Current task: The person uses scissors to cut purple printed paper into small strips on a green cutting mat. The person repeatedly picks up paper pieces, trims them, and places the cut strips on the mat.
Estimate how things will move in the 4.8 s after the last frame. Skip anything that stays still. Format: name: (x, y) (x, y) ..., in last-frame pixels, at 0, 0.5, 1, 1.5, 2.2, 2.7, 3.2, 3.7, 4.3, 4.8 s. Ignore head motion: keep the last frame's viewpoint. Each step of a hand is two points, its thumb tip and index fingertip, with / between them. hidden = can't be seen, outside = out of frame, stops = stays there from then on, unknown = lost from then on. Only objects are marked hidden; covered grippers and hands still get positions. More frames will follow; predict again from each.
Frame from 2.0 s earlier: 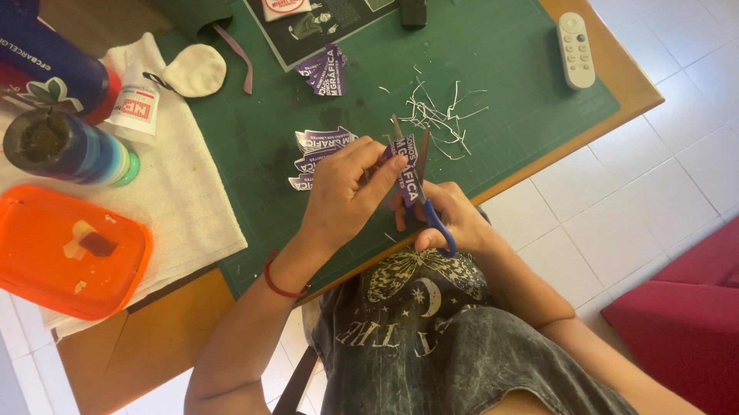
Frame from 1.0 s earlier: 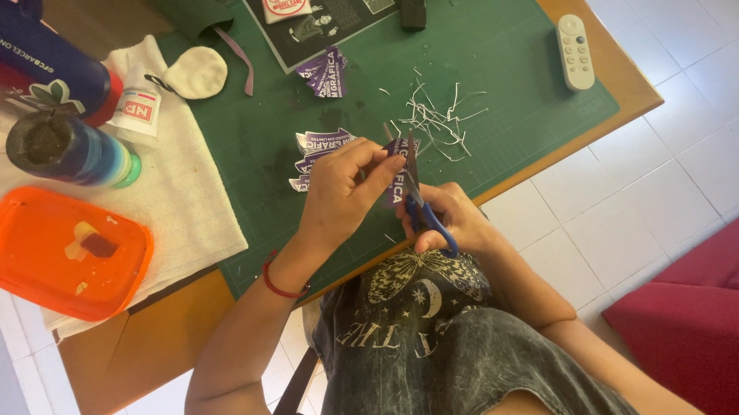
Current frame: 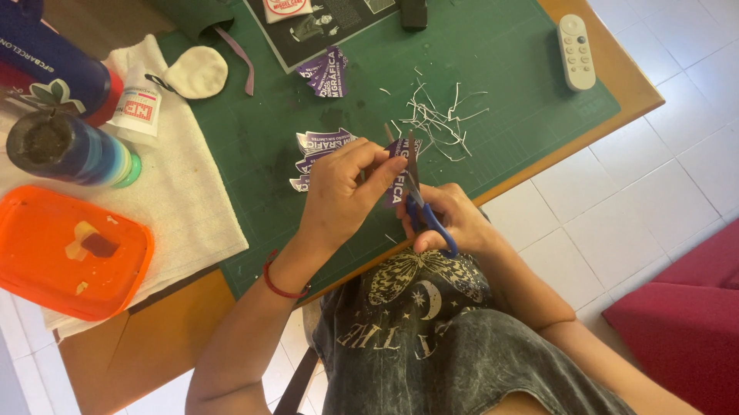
purple printed paper piece: (400, 171) (415, 172) (415, 173) (416, 171) (405, 171) (398, 172) (398, 176) (412, 178) stops
left hand: (402, 160)/(393, 173) (410, 169)/(397, 188) (412, 170)/(395, 192) (410, 169)/(392, 190) (399, 158)/(390, 180) (395, 154)/(391, 179) (399, 159)/(391, 182) (404, 162)/(394, 189) (403, 159)/(391, 192) (401, 159)/(386, 191)
right hand: (413, 255)/(398, 221) (418, 255)/(416, 228) (421, 259)/(419, 230) (420, 248)/(403, 219) (418, 243)/(405, 217) (415, 250)/(400, 219) (413, 251)/(398, 218) (413, 252)/(410, 220) stops

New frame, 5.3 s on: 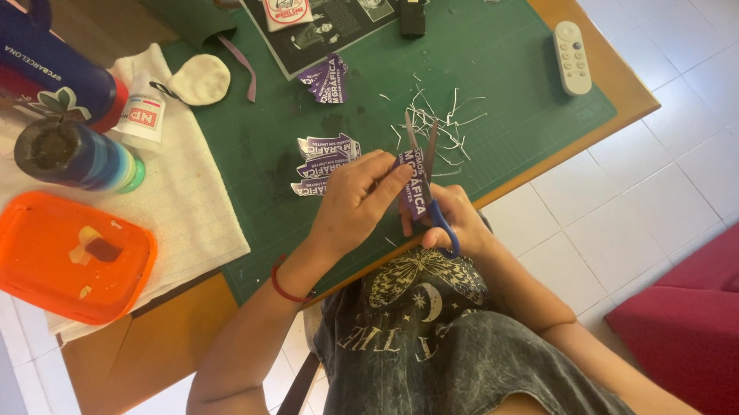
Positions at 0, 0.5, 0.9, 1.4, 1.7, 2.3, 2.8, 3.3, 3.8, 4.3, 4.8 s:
left hand: (406, 166)/(393, 196) (403, 167)/(394, 194) (403, 166)/(393, 194) (403, 165)/(398, 187) (405, 167)/(405, 184) (404, 168)/(403, 186) (405, 170)/(403, 189) (409, 173)/(403, 195) (405, 172)/(399, 194) (405, 167)/(404, 186) (410, 169)/(407, 193)

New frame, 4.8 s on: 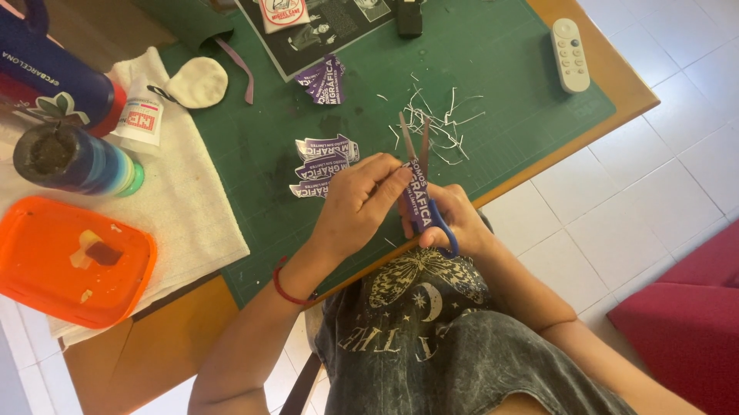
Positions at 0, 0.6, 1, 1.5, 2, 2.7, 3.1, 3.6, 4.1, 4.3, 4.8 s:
blue-handled scissors: (423, 193) (422, 192) (419, 192) (418, 191) (436, 164) (442, 147) (443, 147) (448, 142) (454, 137) (451, 138) (430, 145)
purple printed paper piece: (418, 196) (407, 195) (400, 194) (398, 193) (376, 174) (322, 70) (333, 58) (328, 83) (317, 84) stops
purple printed paper piece: (311, 189) (311, 189) (311, 189) (311, 189) (311, 189) (311, 189) (311, 189) (311, 189) (315, 183) (316, 190) (374, 171)
left hand: (407, 168)/(405, 193) (402, 167)/(402, 186) (397, 163)/(399, 181) (399, 164)/(400, 180) (372, 150)/(377, 159) (299, 60)/(312, 56) (302, 62)/(313, 50) (310, 97)/(308, 65) (308, 188)/(279, 178) (304, 190)/(278, 188) (356, 159)/(353, 158)
right hand: (420, 248)/(406, 222) (417, 247)/(410, 225) (414, 243)/(410, 222) (409, 244)/(408, 221) (423, 209)/(409, 187) (439, 176)/(415, 166) (439, 176)/(414, 166) (454, 166)/(413, 144) (472, 153)/(417, 134) (466, 154)/(415, 137) (404, 196)/(403, 168)

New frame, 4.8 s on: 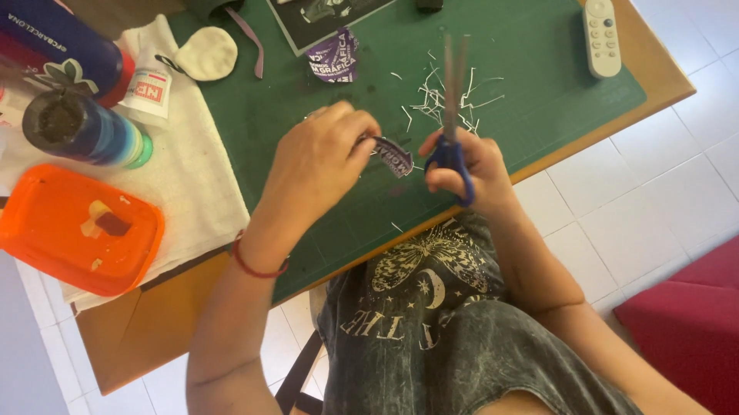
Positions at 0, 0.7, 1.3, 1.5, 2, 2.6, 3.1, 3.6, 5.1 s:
blue-handled scissors: (450, 130) (478, 108) (428, 167) (427, 168) (436, 163) (437, 163) (438, 164) (437, 166) (470, 124)
purple printed paper piece: (390, 156) (436, 131) (406, 106) (412, 109) (408, 126) (410, 126) (406, 125) (404, 126) (423, 158)
left hand: (372, 143)/(369, 141) (437, 144)/(427, 160) (404, 115)/(392, 136) (413, 121)/(395, 145) (418, 133)/(404, 155) (419, 135)/(407, 155) (415, 135)/(403, 157) (417, 141)/(403, 162) (426, 173)/(409, 184)
right hand: (420, 184)/(420, 154) (438, 139)/(442, 138) (412, 221)/(399, 180) (409, 220)/(400, 185) (419, 218)/(411, 180) (425, 222)/(408, 182) (424, 220)/(416, 190) (421, 219)/(415, 192) (433, 157)/(433, 159)

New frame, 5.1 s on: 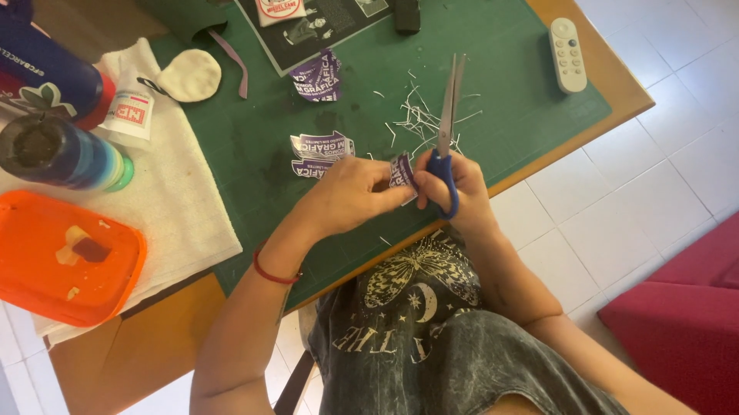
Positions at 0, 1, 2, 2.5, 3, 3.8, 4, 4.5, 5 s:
blue-handled scissors: (443, 144) (438, 147) (412, 188) (410, 189) (410, 190) (413, 191) (413, 190) (424, 184) (426, 184)
purple printed paper piece: (402, 176) (399, 129) (402, 132) (406, 142) (405, 144) (407, 143) stops
left hand: (405, 191)/(389, 202) (393, 151)/(390, 158) (382, 150)/(375, 158) (388, 155)/(380, 165) (389, 157)/(381, 167) (386, 158)/(380, 167) (386, 157)/(380, 166) (401, 166)/(394, 181) (412, 162)/(407, 191)
right hand: (411, 176)/(411, 177) (424, 173)/(403, 168) (406, 242)/(412, 218) (405, 242)/(404, 216) (406, 243)/(402, 215) (407, 243)/(413, 220) (407, 240)/(410, 218) (423, 236)/(404, 209) (425, 239)/(407, 212)

